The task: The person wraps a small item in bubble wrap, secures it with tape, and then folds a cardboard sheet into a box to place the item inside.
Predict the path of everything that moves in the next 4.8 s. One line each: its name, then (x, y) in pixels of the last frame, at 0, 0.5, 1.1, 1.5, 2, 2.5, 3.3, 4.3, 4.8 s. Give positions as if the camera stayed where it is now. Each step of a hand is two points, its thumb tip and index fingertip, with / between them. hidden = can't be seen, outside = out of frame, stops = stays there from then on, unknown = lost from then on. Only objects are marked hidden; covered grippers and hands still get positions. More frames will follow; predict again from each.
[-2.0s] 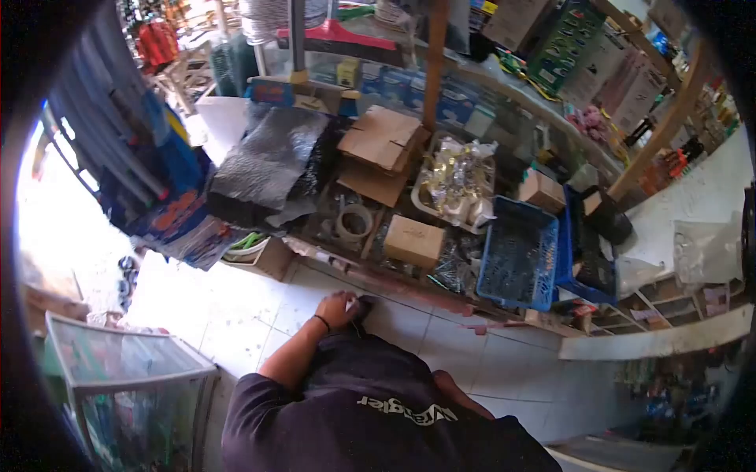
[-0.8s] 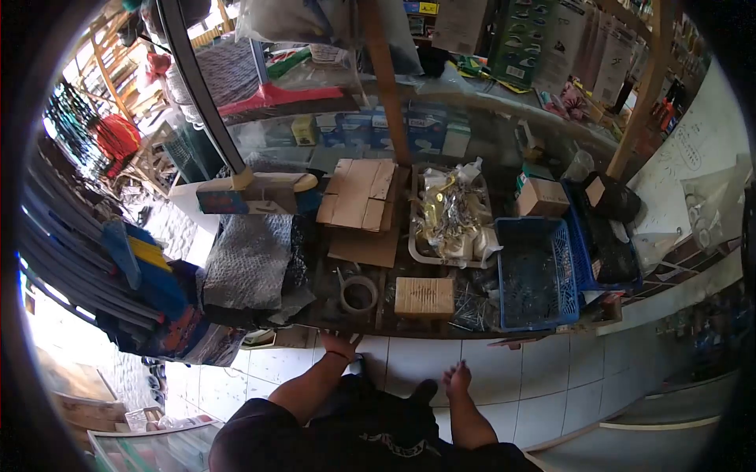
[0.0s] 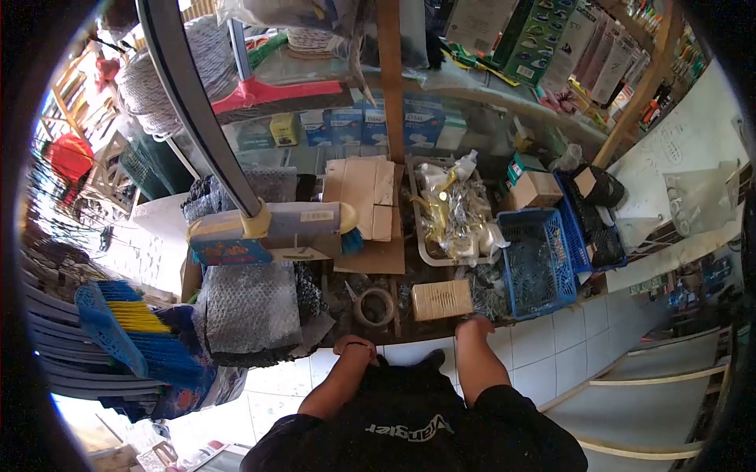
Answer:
clear bubble wrap sheet: (252, 304) (252, 304) (252, 304) (252, 304) (252, 304) (244, 299) (262, 295) (352, 293) (362, 273)
black bubble wrap sheet: (310, 295) (310, 295) (310, 295) (310, 295) (310, 295) (310, 295) (310, 295) (308, 328) (332, 299)
left hand: (371, 358)/(363, 354) (364, 355)/(354, 347) (363, 350)/(351, 340) (373, 335)/(360, 336) (371, 337)/(363, 337) (376, 329)/(369, 330) (376, 329)/(369, 331) (316, 346)/(300, 341) (331, 294)/(316, 297)
right hand: (489, 321)/(479, 321) (481, 323)/(473, 319) (458, 337)/(461, 334) (463, 342)/(465, 342) (479, 323)/(476, 329) (296, 326)/(306, 318) (313, 297)/(316, 297) (424, 296)/(419, 303) (449, 257)/(433, 260)

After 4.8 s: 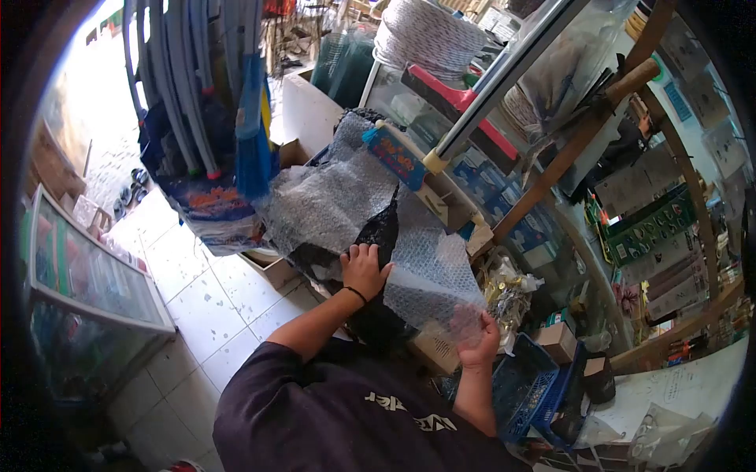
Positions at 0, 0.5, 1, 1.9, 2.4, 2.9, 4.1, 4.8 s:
clear bubble wrap sheet: (428, 269) (456, 284) (466, 288) (456, 294) (450, 301) (454, 302) (480, 372) (463, 368)
black bubble wrap sheet: (372, 271) (382, 265) (379, 268) (375, 255) (371, 258) (371, 253) (365, 217) (370, 201)
crumpled clear bubble wrap sheet: (321, 206) (321, 206) (316, 201) (305, 216) stops
left hand: (388, 263)/(376, 254) (394, 240)/(384, 230) (390, 214)/(387, 207) (362, 140)/(363, 132) (355, 147)/(353, 141) (368, 220)/(357, 191) (374, 204)/(366, 188) (406, 347)/(402, 346)
right hand: (486, 314)/(476, 305) (505, 328)/(498, 317) (506, 332)/(501, 323) (492, 366)/(487, 365) (485, 368)/(482, 367) (480, 361)/(477, 363) (525, 413)/(520, 409) (499, 432)/(496, 435)

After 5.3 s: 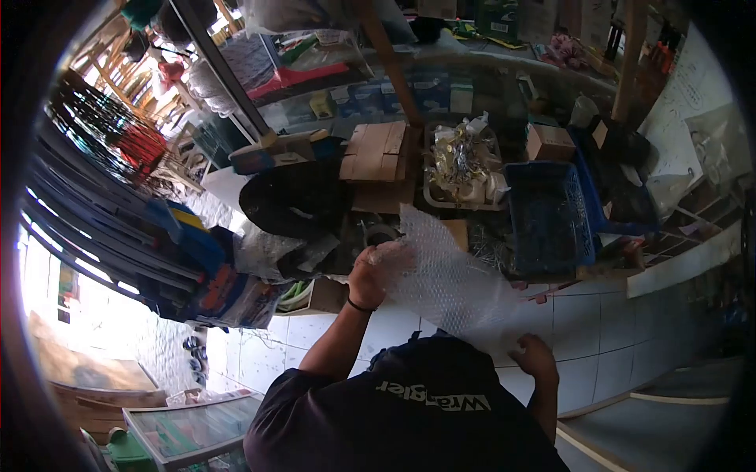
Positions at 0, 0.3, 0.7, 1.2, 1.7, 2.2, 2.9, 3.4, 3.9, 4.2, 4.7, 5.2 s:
clear bubble wrap sheet: (446, 286) (387, 308) (365, 340) (438, 288) (529, 218) (522, 216) (534, 203) (539, 200) (543, 240) (555, 241) (549, 230) (556, 236)
left hand: (373, 257)/(386, 250) (329, 261)/(337, 260) (335, 283)/(342, 281) (425, 184)/(429, 190) (522, 192)/(514, 193) (517, 186)/(512, 193) (534, 173)/(528, 175) (535, 186)/(530, 176) (542, 221)/(548, 209) (551, 218)/(556, 211) (553, 215)/(559, 207) (558, 209)/(565, 201)
right hand: (509, 354)/(520, 344) (465, 318)/(477, 298) (401, 360)/(402, 325) (492, 254)/(489, 239) (548, 191)/(548, 182) (536, 193)/(539, 183) (547, 185)/(553, 178) (550, 179)/(556, 172) (558, 213)/(566, 210) (579, 236)/(585, 220) (571, 208)/(568, 210) (569, 206)/(565, 210)

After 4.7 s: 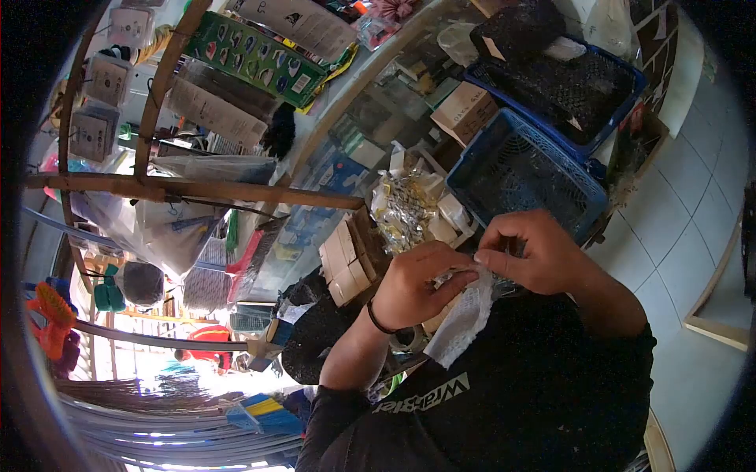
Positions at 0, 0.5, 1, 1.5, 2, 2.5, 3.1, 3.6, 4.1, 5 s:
clear bubble wrap sheet: (465, 316) (482, 313) (481, 318) (473, 315) (474, 308) (474, 303) (449, 301) (441, 302) (446, 296) (452, 308)
left hand: (469, 280)/(469, 268) (473, 265)/(470, 254) (472, 262)/(476, 256) (467, 266)/(468, 260) (472, 261)/(468, 248) (461, 255)/(464, 246) (463, 265)/(458, 241) (456, 262)/(448, 255) (465, 253)/(454, 243) (461, 262)/(455, 257)
right hand: (481, 261)/(486, 256) (482, 253)/(486, 254) (486, 251)/(491, 259) (478, 245)/(485, 260) (474, 241)/(482, 252) (473, 242)/(481, 251) (466, 236)/(475, 249) (468, 228)/(476, 242) (468, 231)/(475, 240) (467, 247)/(466, 256)

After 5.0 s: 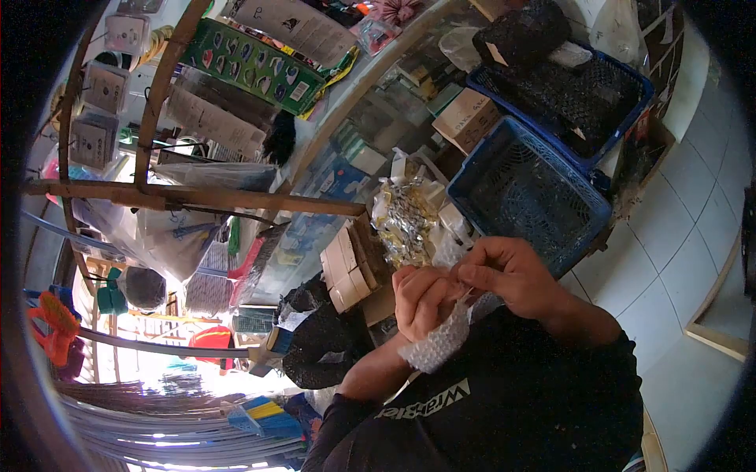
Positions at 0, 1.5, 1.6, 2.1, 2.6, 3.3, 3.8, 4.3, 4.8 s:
clear bubble wrap sheet: (446, 330) (442, 323) (446, 324) (450, 326) (445, 340) (374, 384) (316, 368) (368, 311) (361, 341)
left hand: (458, 283)/(451, 281) (401, 295)/(401, 286) (403, 297)/(398, 286) (390, 301)/(386, 293) (388, 304)/(376, 311) (309, 348)/(313, 346) (268, 350)/(272, 335) (317, 376)/(347, 365) (366, 370)/(378, 365)
right hand: (463, 272)/(462, 279) (478, 243)/(466, 254) (479, 244)/(465, 252) (595, 224)/(595, 219) (627, 208)/(630, 207) (602, 225)/(613, 214) (365, 382)/(370, 367) (299, 282)/(325, 267) (344, 314)/(360, 293)

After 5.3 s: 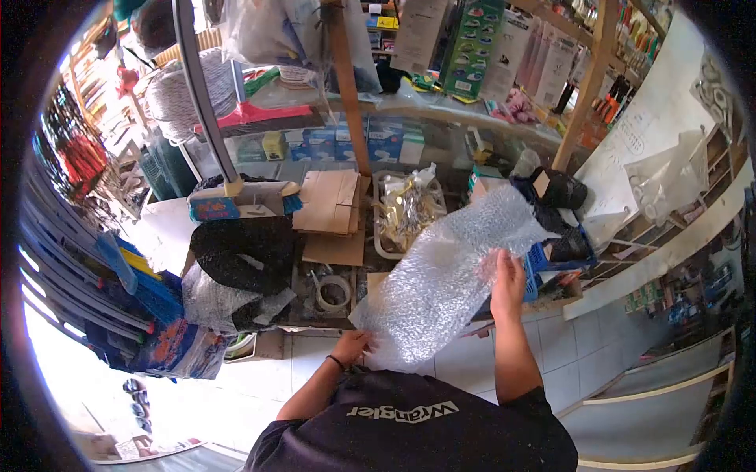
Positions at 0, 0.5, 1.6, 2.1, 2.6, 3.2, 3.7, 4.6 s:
clear bubble wrap sheet: (446, 274) (412, 318) (408, 326) (415, 317) (420, 352) (417, 339) (400, 319) (399, 302)
left hand: (369, 335)/(373, 342) (379, 298)/(384, 306) (432, 355)/(431, 342) (444, 374)/(443, 361) (403, 361)/(388, 325) (395, 335)/(400, 340) (374, 315)/(375, 322) (366, 298)/(366, 307)
right hand: (500, 255)/(491, 256) (426, 354)/(424, 347) (425, 337)/(421, 331) (462, 309)/(457, 310) (459, 355)/(453, 352) (440, 355)/(439, 330) (423, 316)/(426, 321) (426, 282)/(424, 284)

